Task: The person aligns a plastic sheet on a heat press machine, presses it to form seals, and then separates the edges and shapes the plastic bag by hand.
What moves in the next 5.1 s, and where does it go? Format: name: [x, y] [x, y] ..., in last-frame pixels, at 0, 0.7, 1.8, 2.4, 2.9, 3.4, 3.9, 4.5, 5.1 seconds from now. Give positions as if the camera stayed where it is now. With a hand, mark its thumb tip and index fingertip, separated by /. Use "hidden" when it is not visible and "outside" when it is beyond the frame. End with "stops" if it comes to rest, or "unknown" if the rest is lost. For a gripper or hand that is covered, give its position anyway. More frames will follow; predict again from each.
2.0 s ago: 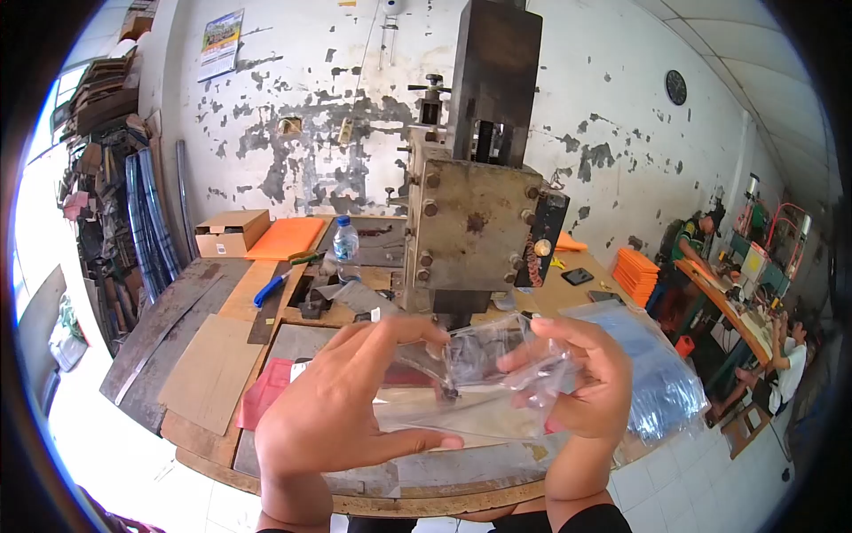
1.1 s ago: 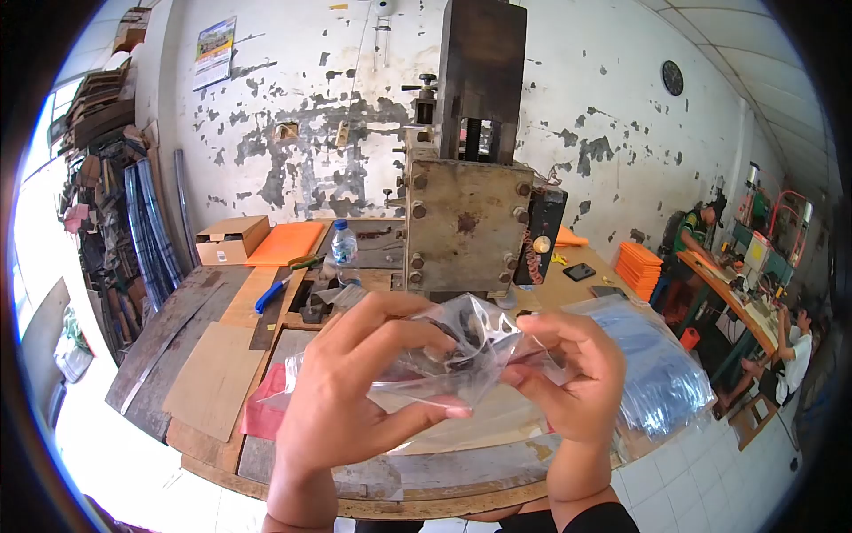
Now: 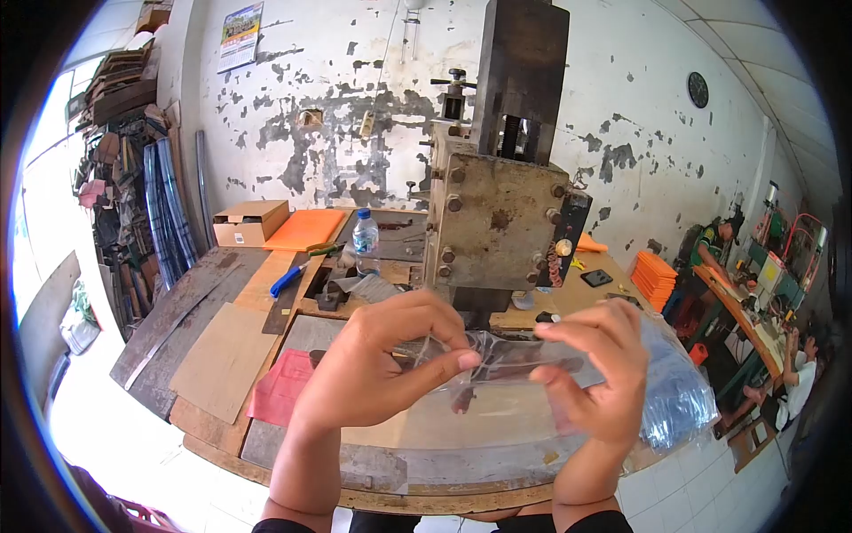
clear plastic bag: [493, 393] [493, 428] [492, 426] [504, 415] [506, 410] [498, 421] [502, 421] [501, 428] [512, 410]
left hand: [471, 367]/[454, 359] [473, 375]/[461, 372] [481, 405]/[473, 385] [492, 400]/[482, 374] [488, 397]/[477, 384] [498, 376]/[489, 359] [490, 369]/[489, 361] [493, 385]/[494, 371] [496, 399]/[480, 383]
right hand: [536, 363]/[547, 331] [522, 364]/[540, 353] [497, 375]/[510, 372] [516, 354]/[521, 336] [524, 347]/[531, 334] [507, 367]/[517, 347] [514, 363]/[524, 348] [506, 373]/[518, 363] [530, 344]/[544, 340]

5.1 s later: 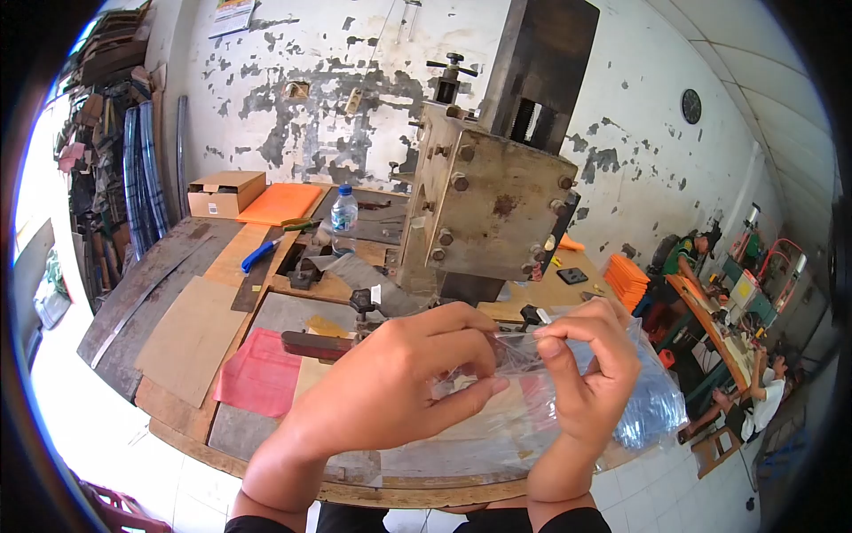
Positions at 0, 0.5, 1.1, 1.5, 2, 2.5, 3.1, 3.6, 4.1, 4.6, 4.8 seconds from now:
clear plastic bag: [513, 406] [514, 390] [506, 358] [483, 358] [397, 411] [397, 404] [393, 409] [415, 346] [437, 310] [463, 310] [476, 305]
left hand: [496, 395]/[479, 377] [491, 361]/[487, 340] [477, 317]/[470, 278] [446, 319]/[450, 309] [448, 382]/[439, 364] [440, 359]/[430, 344] [435, 356]/[419, 339] [396, 336]/[382, 320] [236, 201]/[261, 189] [264, 212]/[287, 197] [280, 216]/[299, 197]
right hand: [533, 338]/[546, 334] [543, 328]/[566, 300] [522, 341]/[564, 282] [550, 334]/[556, 307] [480, 390]/[481, 354] [481, 399]/[485, 379] [477, 384]/[475, 368] [496, 375]/[510, 350] [440, 497]/[436, 488] [490, 488]/[477, 467] [509, 480]/[517, 446]

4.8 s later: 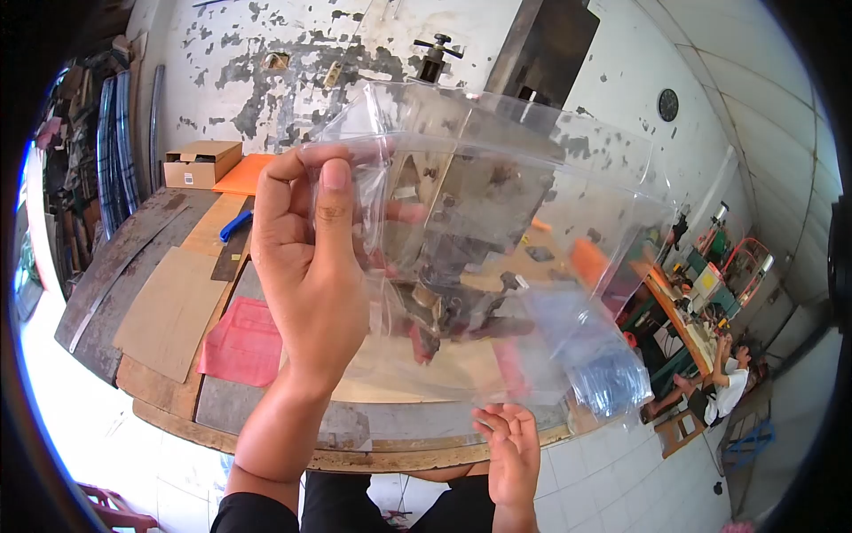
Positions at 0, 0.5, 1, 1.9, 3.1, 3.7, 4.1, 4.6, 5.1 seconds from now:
clear plastic bag: [499, 247] [521, 256] [582, 337] [608, 402] [599, 390] [596, 386] [589, 385] [581, 387] [564, 401]
left hand: [331, 162]/[343, 149] [338, 161]/[353, 153] [465, 235]/[467, 233] [552, 342]/[532, 324] [548, 369]/[542, 344] [566, 369]/[535, 358] [563, 364]/[548, 338] [553, 336]/[548, 329] [541, 327]/[529, 323]
right hand: [501, 431]/[505, 399] [525, 453]/[525, 416] [572, 429]/[536, 363] [643, 379]/[601, 327] [643, 357]/[621, 301] [644, 364]/[612, 302] [630, 361]/[602, 310] [620, 358]/[593, 305] [590, 391]/[560, 348]

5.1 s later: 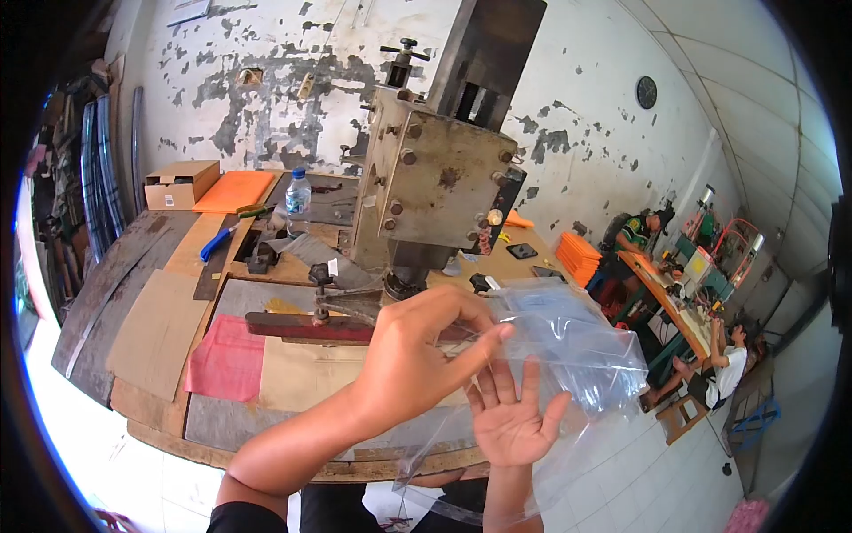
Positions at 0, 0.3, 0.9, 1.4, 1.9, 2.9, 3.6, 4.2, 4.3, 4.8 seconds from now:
clear plastic bag: [532, 406] [527, 388] [468, 366] [425, 354] [437, 356] [427, 352] [426, 351] [426, 351] [428, 351] [399, 288]
left hand: [496, 332]/[484, 329] [473, 300]/[460, 296] [434, 274]/[422, 242] [414, 291]/[384, 211] [417, 302]/[420, 274] [428, 281]/[425, 273] [439, 293]/[430, 283] [432, 287]/[428, 275] [441, 285]/[435, 269] [267, 190]/[279, 198]
right hand: [567, 393]/[529, 350] [502, 436]/[463, 415] outside/[524, 509] [435, 311]/[445, 273] [461, 322]/[499, 296] [477, 276]/[470, 282] [474, 282]/[483, 256] [486, 274]/[476, 275] [485, 277]/[477, 281] [504, 299]/[501, 270]

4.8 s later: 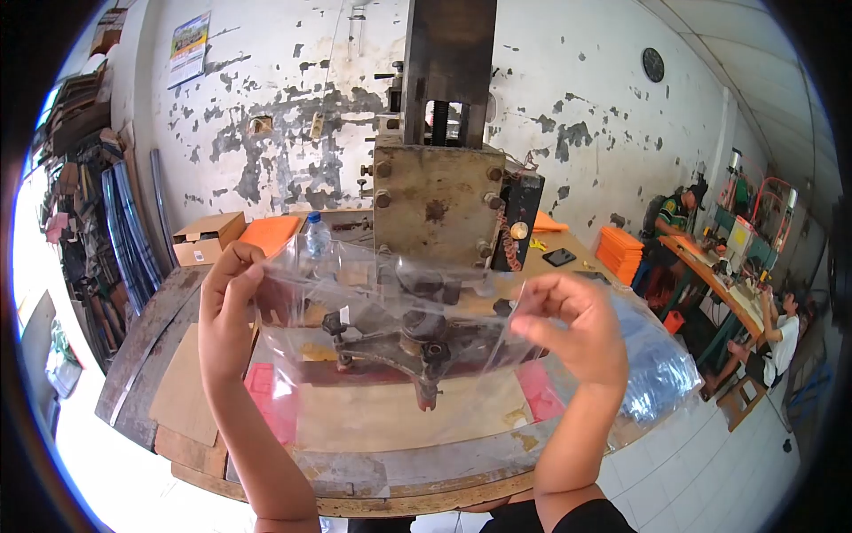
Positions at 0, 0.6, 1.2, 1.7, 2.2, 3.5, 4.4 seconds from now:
clear plastic bag: [393, 340] [431, 342] [433, 358] [439, 347] [419, 347] [422, 341] [425, 378]
left hand: [250, 258]/[266, 262] [360, 314]/[352, 285] [305, 272]/[339, 273] [355, 307]/[350, 285] [329, 274]/[330, 261] [320, 272]/[318, 296] [401, 337]/[367, 330]
right hand: [514, 335]/[510, 303] [557, 266]/[564, 244] [577, 249]/[577, 232] [588, 247]/[589, 231] [555, 255]/[554, 239] [584, 250]/[594, 227] [506, 302]/[510, 271]

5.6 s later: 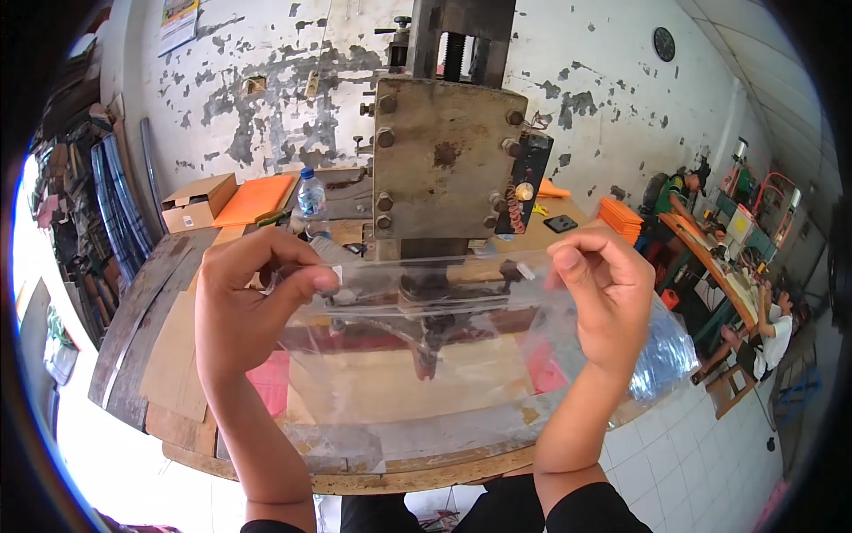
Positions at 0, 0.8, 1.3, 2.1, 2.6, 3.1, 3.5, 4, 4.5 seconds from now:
clear plastic bag: [433, 346] [430, 324] [429, 301] [469, 349] [472, 349] [498, 373] [511, 386] [499, 372] [486, 357]
left hand: [327, 271]/[309, 267] [314, 248]/[303, 233] [355, 262]/[339, 214] [458, 337]/[441, 284] [460, 327]/[433, 288] [482, 357]/[462, 316] [493, 378]/[477, 347] [482, 362]/[456, 332] [456, 331]/[441, 312]
right hand: [553, 249]/[556, 252] [568, 226]/[564, 230] [585, 222]/[590, 210] [508, 295]/[519, 274] [468, 330]/[498, 292] [498, 355]/[544, 321] [507, 381]/[539, 349] [509, 337]/[538, 308] [513, 338]/[542, 276]

